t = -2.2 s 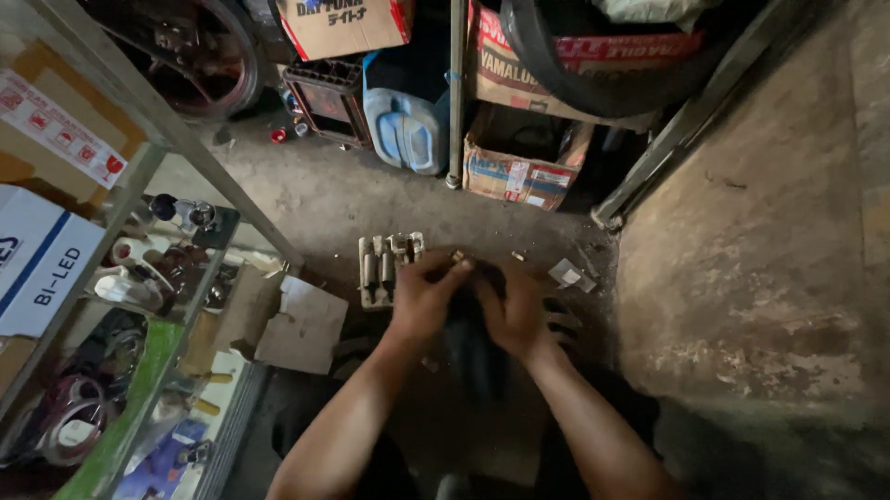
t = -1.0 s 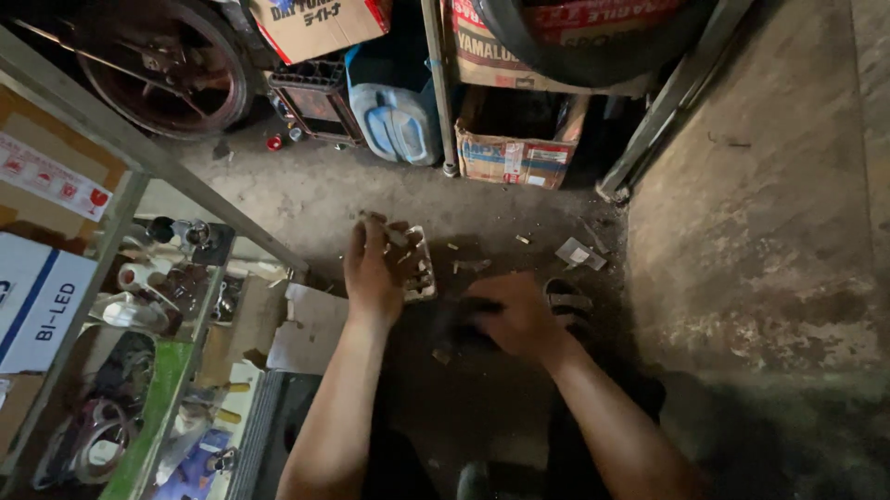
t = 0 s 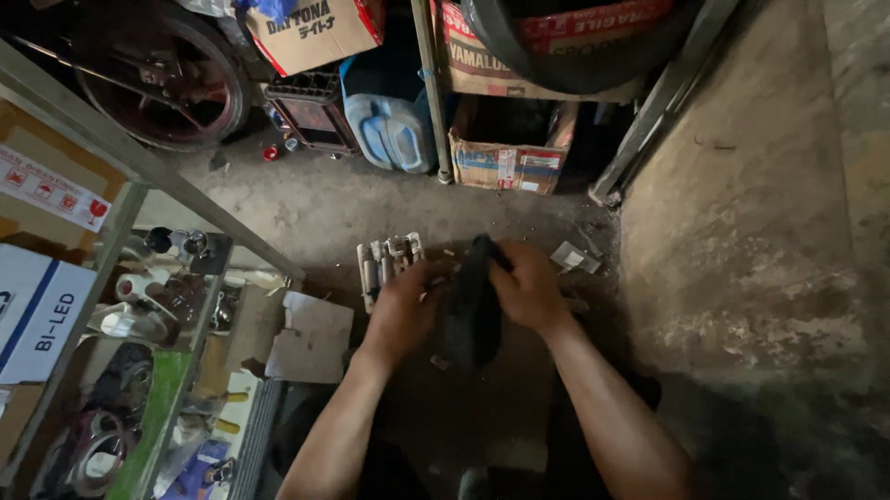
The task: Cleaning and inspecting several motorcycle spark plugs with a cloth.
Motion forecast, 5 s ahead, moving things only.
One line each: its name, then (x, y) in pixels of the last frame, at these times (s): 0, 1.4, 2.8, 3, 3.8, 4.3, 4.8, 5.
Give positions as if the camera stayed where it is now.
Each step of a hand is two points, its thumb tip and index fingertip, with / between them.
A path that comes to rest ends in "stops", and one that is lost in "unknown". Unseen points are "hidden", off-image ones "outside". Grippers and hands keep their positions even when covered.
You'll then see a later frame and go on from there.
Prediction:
dark cloth: (473, 303) (460, 299) (477, 303) (478, 308) (479, 266) (459, 316) (452, 289) (452, 305)
metal spark plug: hidden (453, 269) hidden hidden (443, 257) (434, 268) (425, 278) (425, 279)
left hand: (440, 289)/(446, 263) (437, 288)/(441, 261) (447, 290)/(449, 273) (445, 287)/(445, 268) (433, 273)/(427, 258) (438, 288)/(436, 262) (418, 282)/(419, 267) (415, 283)/(424, 270)
right hand: (487, 261)/(488, 264) (483, 274)/(476, 267) (493, 259)/(481, 267) (503, 254)/(485, 259) (509, 250)/(494, 230) (473, 261)/(468, 252) (464, 281)/(451, 256) (467, 283)/(453, 264)

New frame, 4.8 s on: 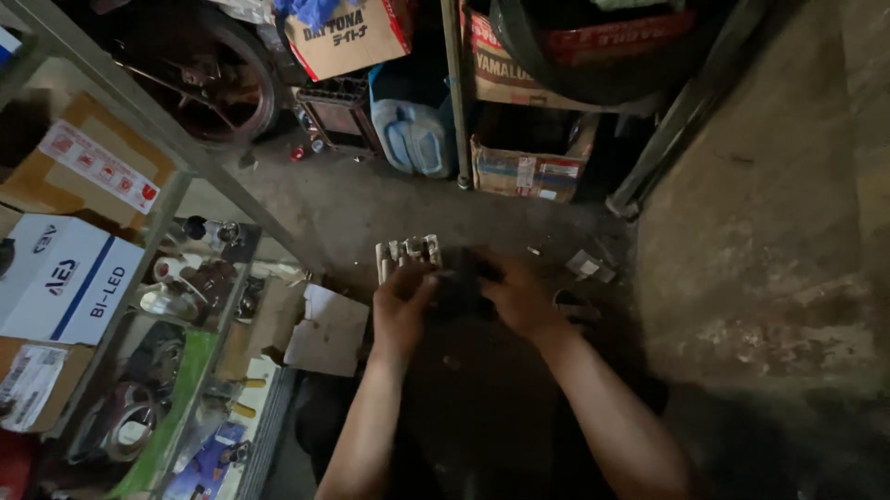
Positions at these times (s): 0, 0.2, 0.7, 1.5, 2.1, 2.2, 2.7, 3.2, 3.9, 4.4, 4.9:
dark cloth: (463, 286) (463, 302) (474, 291) (469, 295) (471, 284) (476, 291) (474, 293) (470, 299) (479, 331) (473, 313) (479, 299)
metal spark plug: (438, 275) (438, 276) (448, 286) (457, 288) (463, 290) (464, 290) hidden hidden (459, 289) (451, 279) (445, 270)
left hand: (432, 278)/(433, 264) (429, 279)/(438, 267) (449, 293)/(439, 276) (454, 297)/(463, 300) (461, 294)/(457, 290) (460, 296)/(467, 294) (458, 302)/(451, 289) (450, 293)/(445, 283) (454, 305)/(454, 285) (446, 292)/(444, 278) (430, 281)/(431, 272)
right hand: (475, 279)/(464, 255) (478, 281)/(465, 263) (484, 275)/(474, 274) (479, 285)/(466, 277) (483, 282)/(470, 282) (489, 282)/(473, 283) (483, 280)/(471, 281) (479, 281)/(463, 278) (477, 279)/(461, 291) (471, 290)/(467, 276) (498, 257)/(484, 251)

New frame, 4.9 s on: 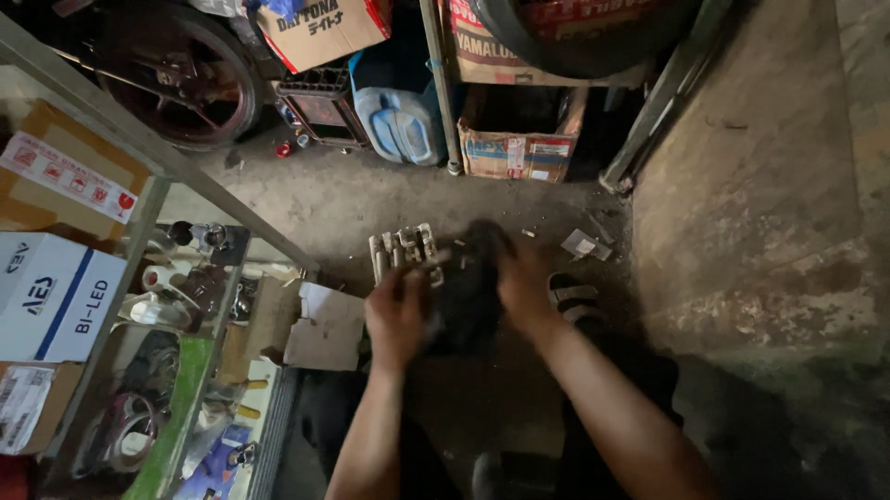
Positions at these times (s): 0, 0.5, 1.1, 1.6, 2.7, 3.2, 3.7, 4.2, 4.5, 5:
dark cloth: (470, 289) (463, 290) (478, 274) (466, 296) (478, 304) (477, 302) (488, 300) (482, 304) (458, 296) (467, 316)
metal spark plug: (432, 261) (439, 272) (431, 261) hidden hidden hidden (467, 288) (460, 285) (432, 289) (426, 282)
left hand: (418, 274)/(419, 264) (435, 281)/(432, 271) (424, 275)/(425, 265) (438, 284)/(437, 269) (466, 298)/(467, 308) (455, 291)/(476, 310) (451, 293)/(461, 320) (442, 291)/(447, 320) (436, 289)/(455, 294) (437, 289)/(431, 281)
right hand: (487, 245)/(473, 239) (458, 265)/(465, 257) (522, 237)/(503, 229) (480, 271)/(470, 254) (479, 269)/(487, 284) (482, 273)/(471, 268) (484, 262)/(467, 250) (496, 251)/(477, 251) (462, 281)/(449, 270) (464, 281)/(450, 289)

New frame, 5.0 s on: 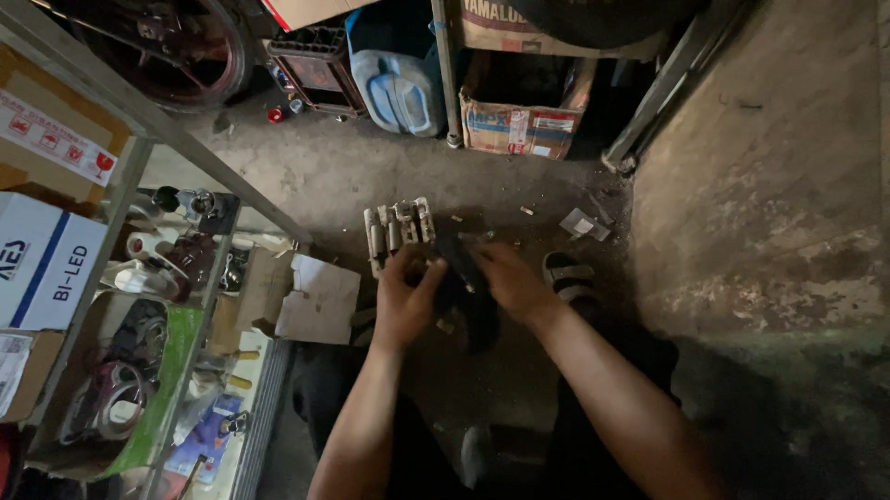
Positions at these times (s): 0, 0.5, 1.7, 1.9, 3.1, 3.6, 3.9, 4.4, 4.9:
dark cloth: (469, 292) (465, 296) (471, 300) (465, 303) (452, 285) (476, 265) (449, 268) (479, 272) (475, 266)
metal spark plug: (428, 256) (439, 260) (440, 285) (439, 282) (435, 264) (426, 268) (433, 263) (449, 250) (441, 260)
left hand: (440, 263)/(434, 255) (434, 269)/(429, 246) (446, 292)/(440, 262) (441, 285)/(438, 264) (438, 261)/(434, 261) (401, 247)/(407, 262) (415, 251)/(418, 256) (427, 256)/(437, 264) (424, 255)/(431, 263)
right hand: (467, 255)/(453, 264) (461, 274)/(445, 275) (463, 291)/(445, 289) (466, 291)/(443, 282) (453, 303)/(452, 276) (494, 233)/(486, 232) (459, 273)/(450, 255) (483, 240)/(473, 240) (476, 248)/(468, 241)

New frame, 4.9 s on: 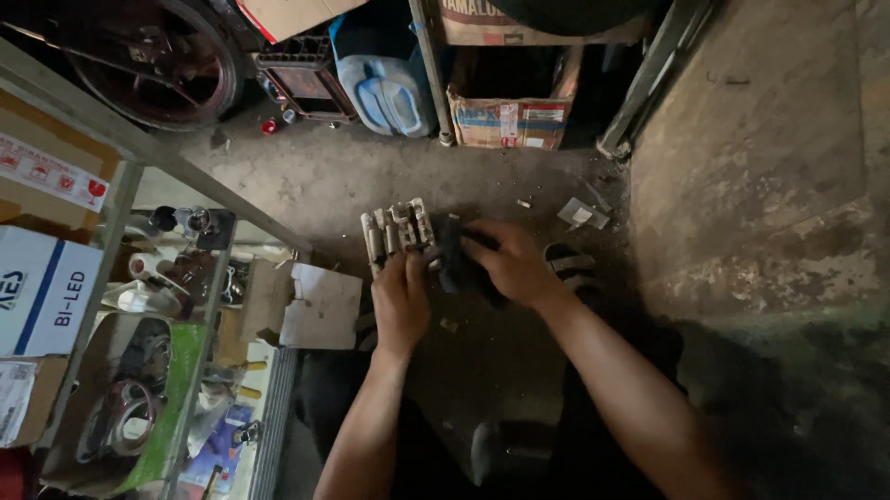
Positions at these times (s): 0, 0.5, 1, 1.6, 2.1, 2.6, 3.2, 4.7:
dark cloth: (464, 261) (480, 279) (482, 293) (473, 269) (472, 257) (469, 264) (469, 282) (462, 289)
left hand: (412, 253)/(420, 260) (424, 264)/(421, 256) (427, 267)/(423, 256) (417, 257)/(420, 258) (411, 252)/(418, 261) (411, 247)/(417, 245) (433, 256)/(426, 240) (443, 275)/(429, 248)
right hand: (464, 243)/(457, 236) (470, 244)/(458, 248) (478, 250)/(476, 246) (467, 270)/(467, 250) (465, 259)/(472, 248) (470, 241)/(464, 237) (479, 243)/(467, 235) (473, 269)/(455, 251)

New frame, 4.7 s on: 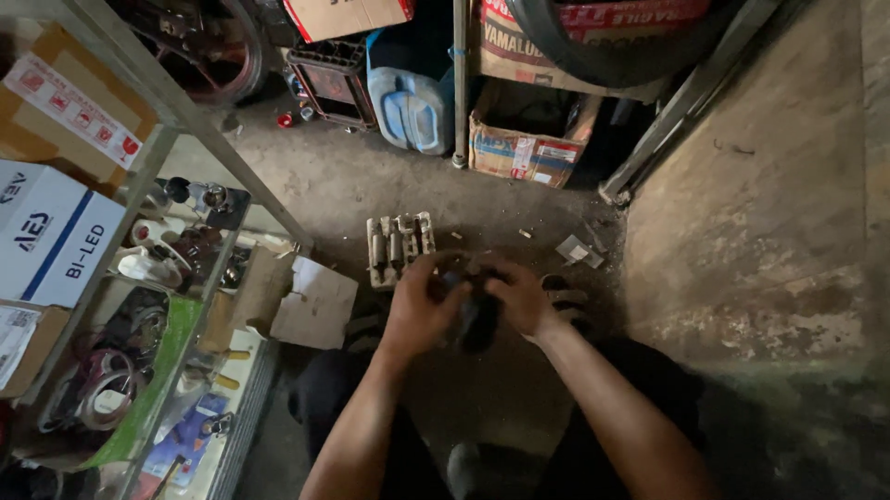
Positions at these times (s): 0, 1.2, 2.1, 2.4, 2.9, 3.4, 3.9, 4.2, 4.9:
dark cloth: (474, 306) (488, 315) (478, 307) (476, 320) (486, 283) (482, 323) (483, 310) (478, 303) (464, 305)
left hand: (465, 288)/(455, 261) (446, 276)/(443, 262) (430, 265)/(431, 257) (434, 270)/(437, 255) (433, 270)/(431, 255) (446, 277)/(443, 261) (463, 281)/(459, 267) (457, 276)/(450, 255) (450, 277)/(448, 263)
right hand: (488, 288)/(472, 269) (475, 289)/(467, 278) (481, 279)/(474, 259) (482, 282)/(467, 271) (494, 263)/(481, 253) (493, 269)/(473, 271) (490, 274)/(478, 273) (481, 279)/(467, 272) (465, 283)/(452, 271)

